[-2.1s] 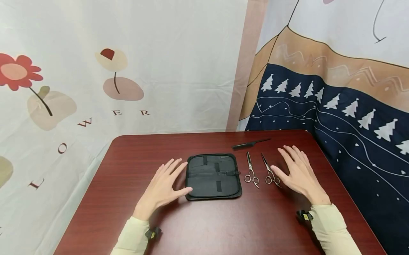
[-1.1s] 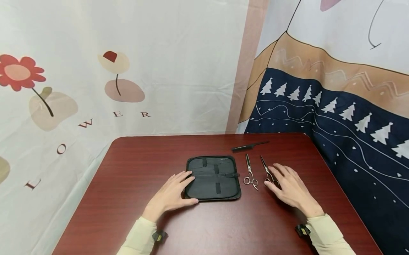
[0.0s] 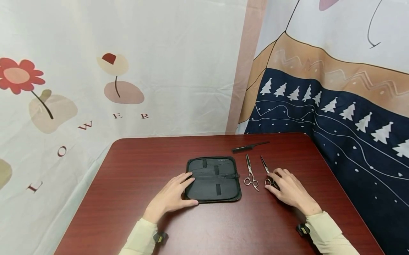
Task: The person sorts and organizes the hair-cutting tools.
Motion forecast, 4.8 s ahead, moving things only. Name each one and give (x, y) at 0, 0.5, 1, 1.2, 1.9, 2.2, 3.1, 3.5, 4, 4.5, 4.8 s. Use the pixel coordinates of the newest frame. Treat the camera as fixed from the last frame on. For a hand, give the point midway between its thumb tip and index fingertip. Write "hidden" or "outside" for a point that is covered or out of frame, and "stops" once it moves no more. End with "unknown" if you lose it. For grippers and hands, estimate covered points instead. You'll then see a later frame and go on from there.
silver hair-cutting scissors: (268, 172) (268, 171) (269, 172) (268, 172) (267, 172) (268, 172) (270, 172) (269, 168) (262, 162) (246, 159) (238, 161)
right hand: (262, 180) (262, 179) (264, 179) (266, 179) (267, 178) (268, 179) (272, 179) (271, 175) (263, 169) (248, 168) (240, 170)

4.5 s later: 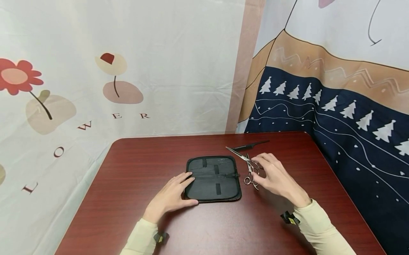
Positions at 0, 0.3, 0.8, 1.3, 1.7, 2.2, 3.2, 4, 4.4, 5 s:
silver hair-cutting scissors: (245, 159) (237, 161) (228, 164) (221, 168) (220, 172) (219, 174) (215, 171) (216, 160) (219, 158) (220, 160)
left hand: (190, 190) (190, 190) (191, 184) (207, 163) (208, 172) (205, 175) (202, 176) (206, 168) (210, 167) (212, 168)
right hand: (247, 168) (240, 170) (232, 172) (226, 174) (225, 178) (223, 179) (220, 173) (225, 154) (218, 154) (215, 162)

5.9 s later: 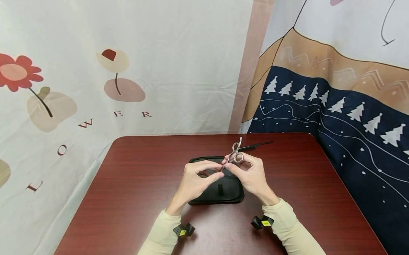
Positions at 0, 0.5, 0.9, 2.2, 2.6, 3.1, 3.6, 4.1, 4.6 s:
silver hair-cutting scissors: (228, 160) (233, 159) (237, 156) (236, 163) (234, 165) (231, 169) (229, 171) (228, 172) (226, 171)
left hand: (216, 172) (212, 165) (204, 161) (203, 163) (208, 167) (215, 171) (214, 172) (213, 176) (211, 175)

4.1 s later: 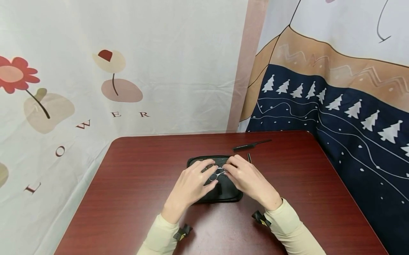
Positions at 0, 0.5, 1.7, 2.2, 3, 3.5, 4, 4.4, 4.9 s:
silver hair-cutting scissors: (226, 171) (223, 170) (216, 165) (216, 166) (216, 168) (215, 167) (218, 162) (221, 160) (219, 164)
left hand: (211, 175) (209, 174) (198, 170) (199, 172) (198, 173) (198, 170) (199, 161) stops
right hand: (219, 171) (218, 170) (219, 166) (219, 165) (219, 166) (220, 166) (222, 164) (224, 164) (224, 167)

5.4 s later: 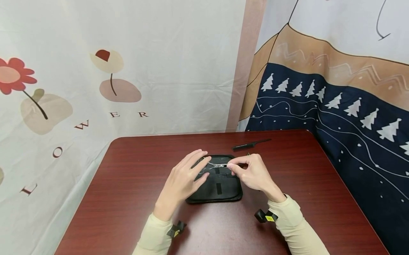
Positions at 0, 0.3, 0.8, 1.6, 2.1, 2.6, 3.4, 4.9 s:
silver hair-cutting scissors: (219, 166) (217, 167) (216, 169) (215, 170) (214, 171) (206, 168) (197, 170) (187, 167)
left hand: (203, 166) (203, 168) (201, 169) (200, 170) (199, 171) (192, 169) (183, 172) (174, 170)
right hand: (222, 168) (221, 169) (219, 171) (216, 171) (216, 165) (220, 164) (231, 179) (230, 191)

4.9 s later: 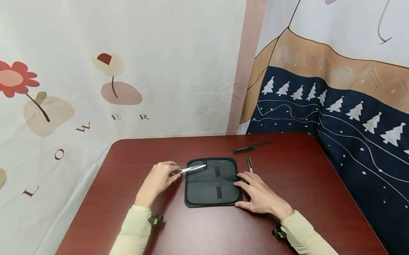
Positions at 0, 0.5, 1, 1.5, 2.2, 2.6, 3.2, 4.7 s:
silver hair-cutting scissors: (187, 170) (184, 170) (185, 169) (193, 166) (200, 165) (203, 165) (209, 164) (208, 164)
left hand: (174, 172) (171, 173) (174, 172) (181, 169) (188, 167) (192, 166) (198, 166) (196, 166)

